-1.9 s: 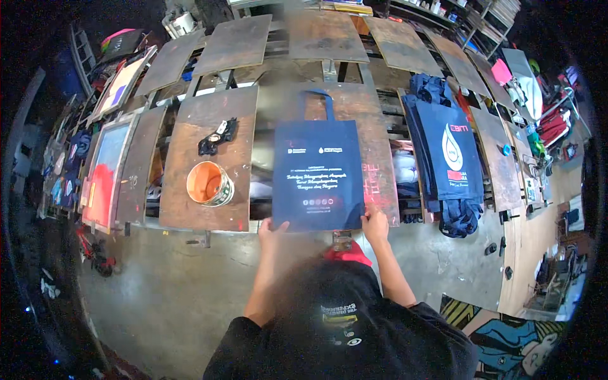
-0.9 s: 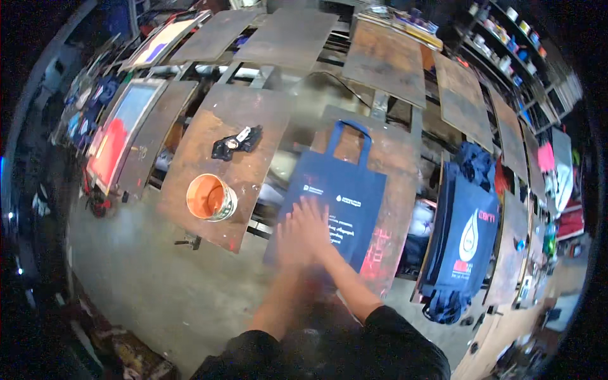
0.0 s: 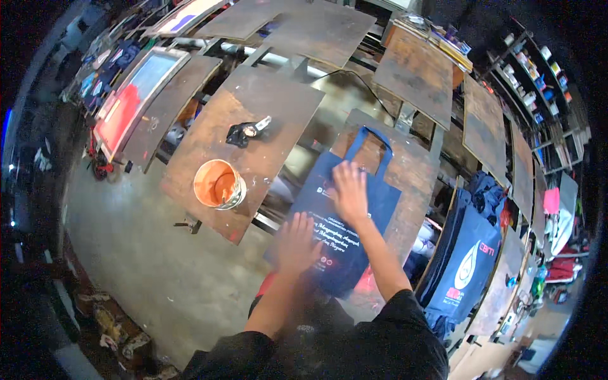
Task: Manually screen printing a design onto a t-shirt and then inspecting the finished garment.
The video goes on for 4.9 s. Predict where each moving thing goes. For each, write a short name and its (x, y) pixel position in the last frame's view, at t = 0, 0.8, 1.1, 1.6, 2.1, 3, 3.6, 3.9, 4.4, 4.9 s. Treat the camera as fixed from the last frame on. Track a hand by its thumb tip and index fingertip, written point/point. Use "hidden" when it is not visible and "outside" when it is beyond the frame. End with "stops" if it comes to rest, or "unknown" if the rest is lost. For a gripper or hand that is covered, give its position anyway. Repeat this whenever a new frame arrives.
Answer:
right hand: (330, 193)/(336, 171) (340, 225)/(347, 203) (349, 203)/(369, 185) (360, 195)/(383, 185) (327, 264)/(348, 249) (317, 269)/(338, 250) (356, 200)/(380, 193) (335, 235)/(358, 220) (323, 261)/(345, 247) (322, 261)/(344, 247)

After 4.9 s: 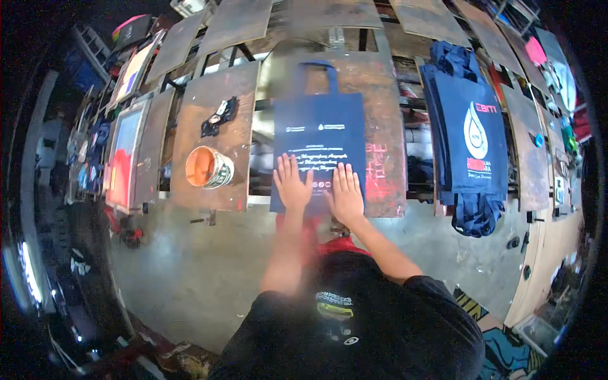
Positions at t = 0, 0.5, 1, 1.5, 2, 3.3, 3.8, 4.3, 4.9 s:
left hand: (310, 171)/(291, 155) (311, 171)/(292, 155) (287, 180)/(280, 164) (298, 184)/(289, 167) (279, 185)/(276, 181) (293, 179)/(279, 166) (305, 188)/(285, 172) stops

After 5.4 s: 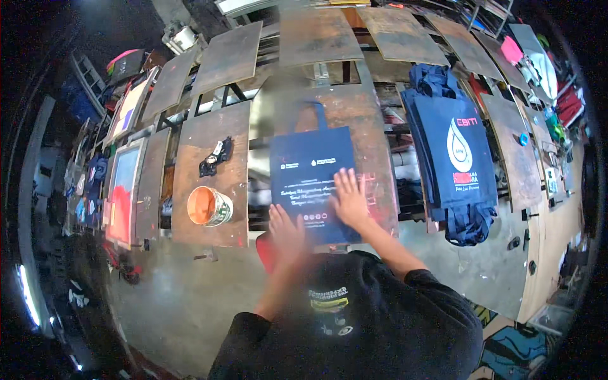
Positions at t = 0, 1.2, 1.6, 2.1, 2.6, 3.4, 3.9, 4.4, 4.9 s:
left hand: (300, 216)/(277, 205) (307, 195)/(294, 184) (298, 182)/(278, 177) (300, 199)/(294, 199) (303, 202)/(295, 201) (282, 219)/(270, 207) (283, 219)/(267, 207) (295, 222)/(280, 207) (298, 218)/(291, 202)
right hand: (332, 196)/(341, 174) (323, 198)/(330, 186) (318, 185)/(325, 169) (326, 191)/(329, 178) (323, 205)/(329, 184) (316, 207)/(325, 184) (308, 216)/(315, 202) (330, 213)/(342, 203) (332, 214)/(344, 202)

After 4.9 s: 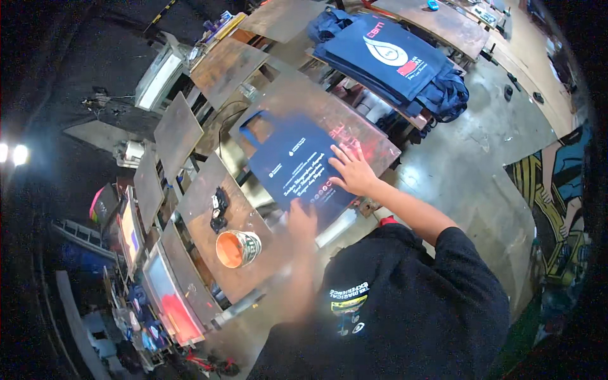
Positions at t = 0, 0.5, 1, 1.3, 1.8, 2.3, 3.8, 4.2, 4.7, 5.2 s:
left hand: (311, 205)/(296, 199) (309, 202)/(293, 205) (320, 215)/(299, 203) (326, 209)/(302, 200) (338, 203)/(298, 201) stops
right hand: (332, 180)/(334, 164) (339, 185)/(342, 173) (351, 183)/(347, 174) (348, 184)/(349, 173) (348, 193)/(340, 163) (316, 211)/(298, 199) (305, 164)/(291, 148) (295, 150)/(287, 131) (302, 155)/(295, 133) (317, 155)/(313, 132)

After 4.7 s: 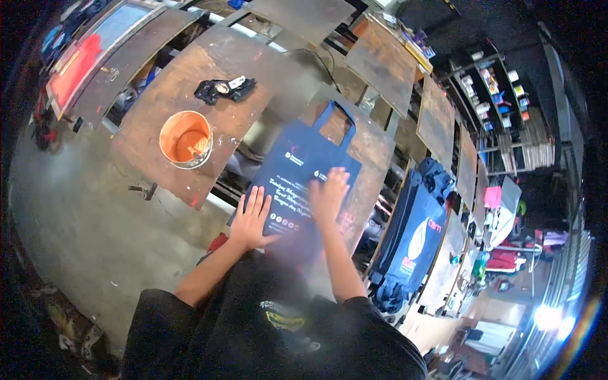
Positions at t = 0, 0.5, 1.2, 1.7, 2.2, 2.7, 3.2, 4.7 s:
left hand: (279, 237)/(267, 196) (280, 236)/(267, 195) (292, 215)/(279, 187) (287, 189)/(287, 166) unknown
right hand: (316, 183)/(338, 171) (320, 200)/(343, 192) (300, 224)/(323, 212) (276, 218)/(297, 195) (328, 173)/(347, 158) (294, 161)/(300, 138) (301, 180)/(311, 157) (306, 232)/(327, 223)

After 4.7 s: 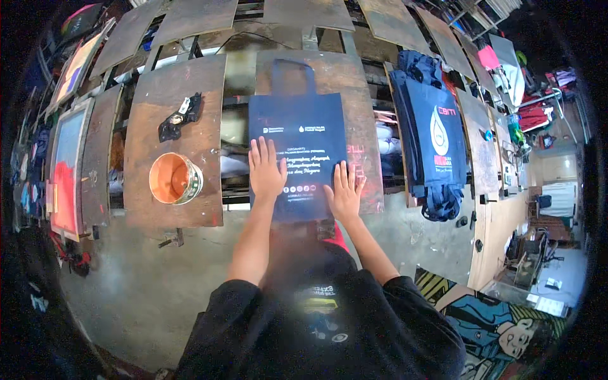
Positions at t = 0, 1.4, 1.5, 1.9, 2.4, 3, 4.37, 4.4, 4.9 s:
left hand: (283, 160)/(270, 141) (274, 204)/(233, 211) (267, 206)/(232, 214) (243, 212)/(244, 210) (178, 278)/(191, 243) (153, 355)/(134, 332) (66, 300)/(55, 264) (65, 301)/(54, 265) (58, 319)/(45, 288)
right hand: (326, 186)/(340, 166) (306, 200)/(331, 165) (306, 201)/(330, 166) (306, 196)/(332, 162) (291, 203)/(307, 174) (175, 332)/(165, 321) (70, 232)/(71, 236) (67, 234)/(69, 238) (52, 272)/(55, 273)

